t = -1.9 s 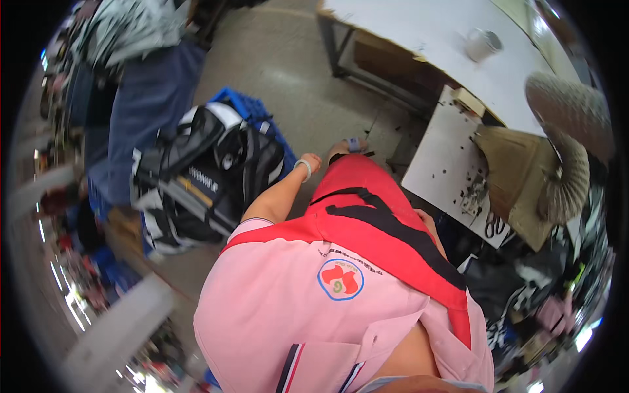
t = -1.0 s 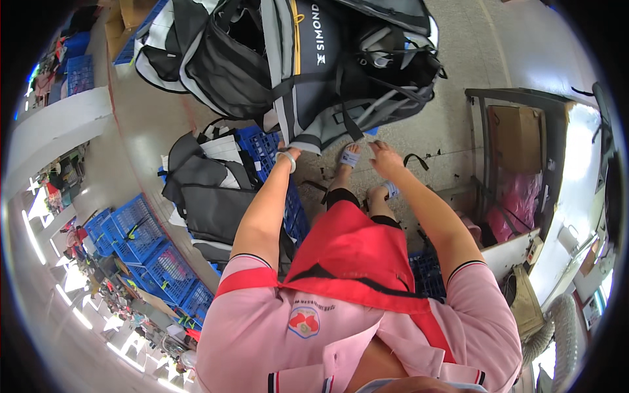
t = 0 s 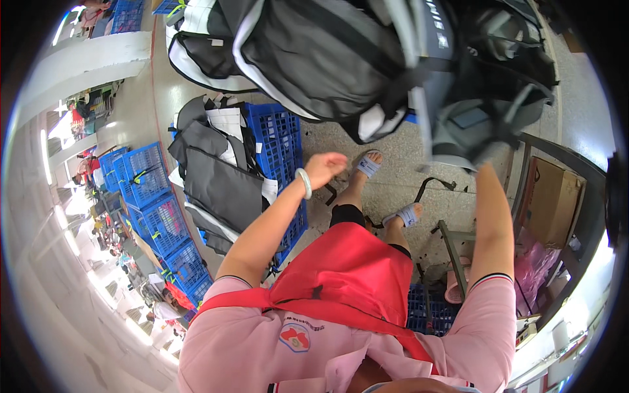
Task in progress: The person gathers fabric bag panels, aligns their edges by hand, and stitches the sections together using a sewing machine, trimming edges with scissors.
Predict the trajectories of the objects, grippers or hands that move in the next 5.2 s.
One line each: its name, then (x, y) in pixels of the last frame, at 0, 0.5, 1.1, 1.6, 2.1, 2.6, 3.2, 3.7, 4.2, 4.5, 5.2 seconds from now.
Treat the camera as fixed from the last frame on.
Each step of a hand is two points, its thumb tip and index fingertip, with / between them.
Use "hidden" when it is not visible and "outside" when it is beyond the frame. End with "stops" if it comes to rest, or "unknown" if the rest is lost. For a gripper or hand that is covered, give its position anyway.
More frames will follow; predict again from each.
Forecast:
black and grey Simond bag shell with white trim: (432, 69) (446, 145) (440, 189) (472, 211) (468, 207) (468, 207) hidden hidden hidden hidden hidden
black bag shell with white stripe: hidden hidden hidden hidden outside outside outside (426, 351) (424, 348) (421, 355) (419, 356)
black bag shell with white edge: hidden hidden hidden hidden (362, 385) (365, 386) (366, 366) (366, 361) (372, 324) (368, 344) (366, 336)
left hand: (343, 167)/(345, 159) (354, 159)/(348, 137) (385, 228)/(383, 211) (358, 230)/(363, 223) (381, 253)/(386, 249) (381, 383)/(386, 387) outside (412, 353)/(417, 354) (415, 362)/(422, 355) (419, 370)/(423, 362) (433, 350)/(442, 352)
right hand: (462, 144)/(462, 136) (490, 240)/(493, 230) (515, 240)/(517, 233) (490, 291)/(502, 287) (379, 333)/(386, 330) (356, 365)/(346, 368) (367, 368)/(360, 361) (373, 364)/(368, 370) (375, 339)/(371, 339) (372, 356)/(371, 359) (422, 369)/(424, 373)

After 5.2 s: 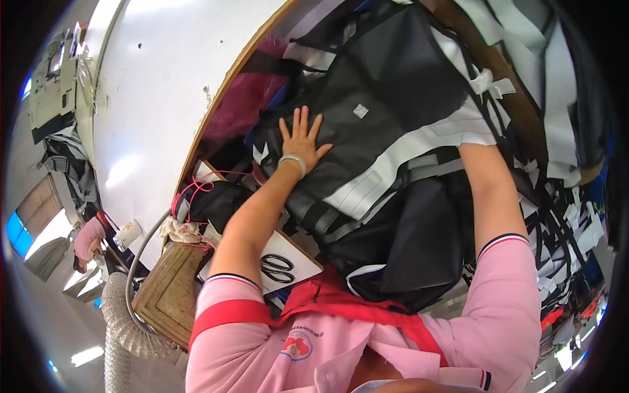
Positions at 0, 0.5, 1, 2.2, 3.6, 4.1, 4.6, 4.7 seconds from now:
black bag shell with white stripe: (383, 123) (382, 105) (375, 109) (396, 96) (396, 96) (336, 137) (366, 133) (366, 133)
black bag shell with white edge: (413, 241) (413, 241) (413, 241) (424, 228) (431, 226) (430, 209) (427, 238) (423, 242)
left hand: (331, 145)/(322, 115) (344, 133)/(334, 107) (335, 131)/(324, 105) (378, 132)/(378, 119) (433, 230)/(438, 223) (373, 156)/(360, 128) (393, 244)/(410, 226) (380, 254)/(400, 235)
right hand: (409, 62)/(411, 42) (391, 40)/(395, 27) (454, 65)/(452, 46) (496, 149)/(499, 135) (426, 244)/(433, 233) (394, 198)/(397, 190) (396, 207)/(401, 195) (406, 223)/(409, 213)

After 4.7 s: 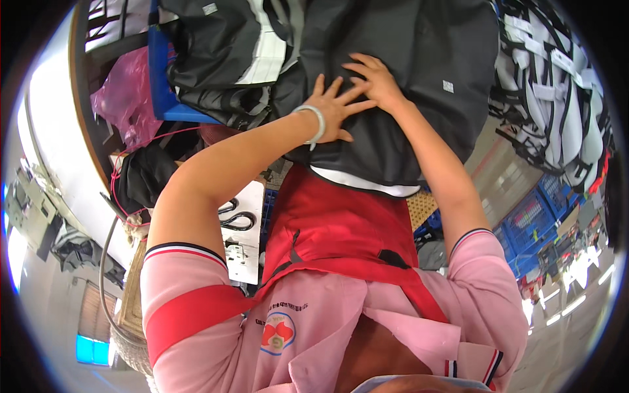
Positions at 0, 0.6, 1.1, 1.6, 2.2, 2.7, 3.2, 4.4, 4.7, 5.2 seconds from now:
black bag shell with white edge: (398, 88) (369, 60) (377, 55) (388, 56) (388, 56) (384, 47) (373, 57) (333, 291) stops
blue plastic crate: (290, 69) (290, 69) (290, 69) (308, 74) (317, 106) (381, 77) (375, 61) (342, 339) hidden hidden
left hand: (352, 133)/(362, 96) (311, 97)/(323, 77) (326, 101)/(335, 77) (382, 80)/(383, 74) (334, 188)/(333, 186) (342, 180)/(340, 174) (361, 195)/(357, 186) (366, 356)/(369, 355) (361, 357)/(359, 355) (354, 365)/(343, 364)
right hand: (358, 80)/(353, 66) (377, 75)/(395, 79) (399, 86)/(412, 85) (432, 101)/(451, 100) (439, 96)/(452, 99) (438, 77)/(452, 79) (422, 97)/(423, 82) (371, 352)/(375, 349) (359, 359)/(362, 360) (339, 337)/(337, 335)

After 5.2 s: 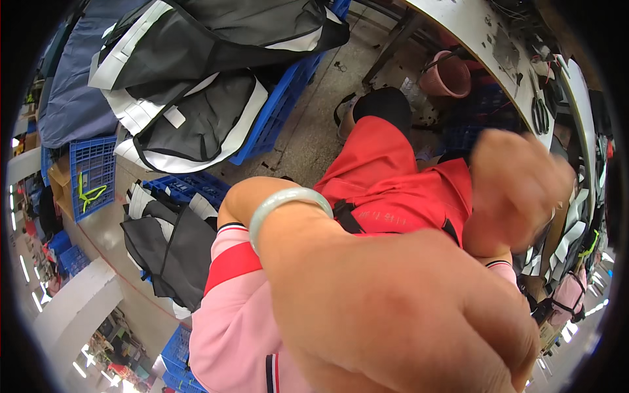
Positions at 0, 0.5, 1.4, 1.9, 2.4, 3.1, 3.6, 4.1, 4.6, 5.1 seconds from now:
black and grey Simond bag shell with white trim: (216, 29) (216, 29) (216, 29) (227, 21) (232, 31) (290, 33) (536, 233) (545, 292) (496, 210) (500, 205)
right hand: (490, 202)/(481, 188) (335, 168)/(332, 166) (336, 142)/(330, 142) outside (325, 38)/(332, 34) (444, 198)/(450, 183) (583, 250)/(588, 238) (594, 234)/(593, 221) (533, 149)/(529, 153) (553, 157)/(545, 162)

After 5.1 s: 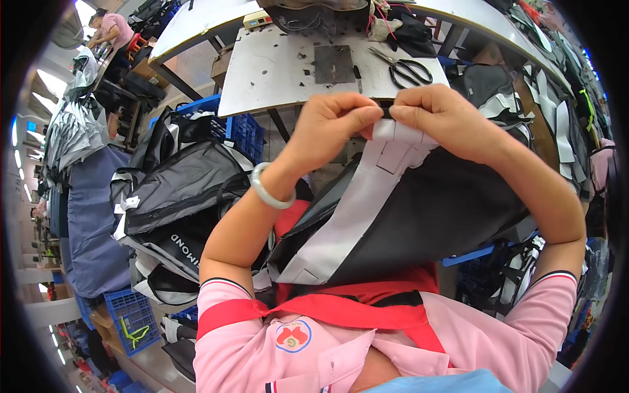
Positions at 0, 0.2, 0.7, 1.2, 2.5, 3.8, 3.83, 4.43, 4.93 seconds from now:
black and grey Simond bag shell with white trim: (408, 206) (387, 190) (367, 143) (360, 125) (388, 171) (395, 248) (395, 249) (350, 212) (351, 174)
left hand: (374, 111)/(378, 113) (337, 85)/(345, 92) (334, 63)/(340, 66) (326, 49)/(332, 52) (383, 127)/(390, 107) (410, 172)/(409, 166) (406, 185)/(403, 177) (341, 96)/(340, 93) (336, 56)/(333, 54)
right hand: (394, 115)/(404, 125) (360, 97)/(366, 100) (358, 62)/(356, 70) (350, 47)/(350, 53) (422, 80)/(416, 81) (421, 165)/(426, 171) (423, 159)/(427, 166) (373, 108)/(377, 103) (362, 63)/(369, 62)

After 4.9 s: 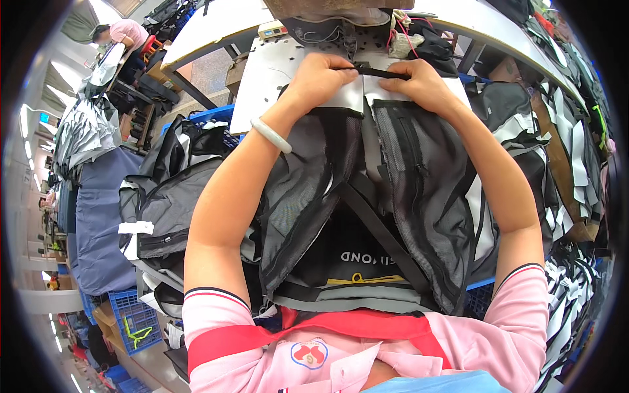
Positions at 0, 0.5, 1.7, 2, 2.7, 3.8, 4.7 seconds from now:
black and grey Simond bag shell with white trim: (369, 211) (366, 205) (360, 217) (401, 204) (488, 231) (504, 105) (504, 105)
black and grey Simond bag shell with mesh lining: (162, 216) (162, 216) (162, 216) (162, 216) (185, 277) (363, 201) (362, 186)
left hand: (356, 76)/(352, 73) (344, 69)/(339, 67) (457, 275)/(460, 268) (257, 261)/(253, 248) (405, 306)/(379, 300) (362, 117)/(370, 100) (346, 77)/(351, 82)
right hand: (383, 85)/(391, 83) (371, 76)/(377, 77) (419, 171)/(413, 143) (515, 159)/(508, 142) (577, 201)/(575, 167) (413, 101)/(427, 101) (392, 80)/(404, 83)

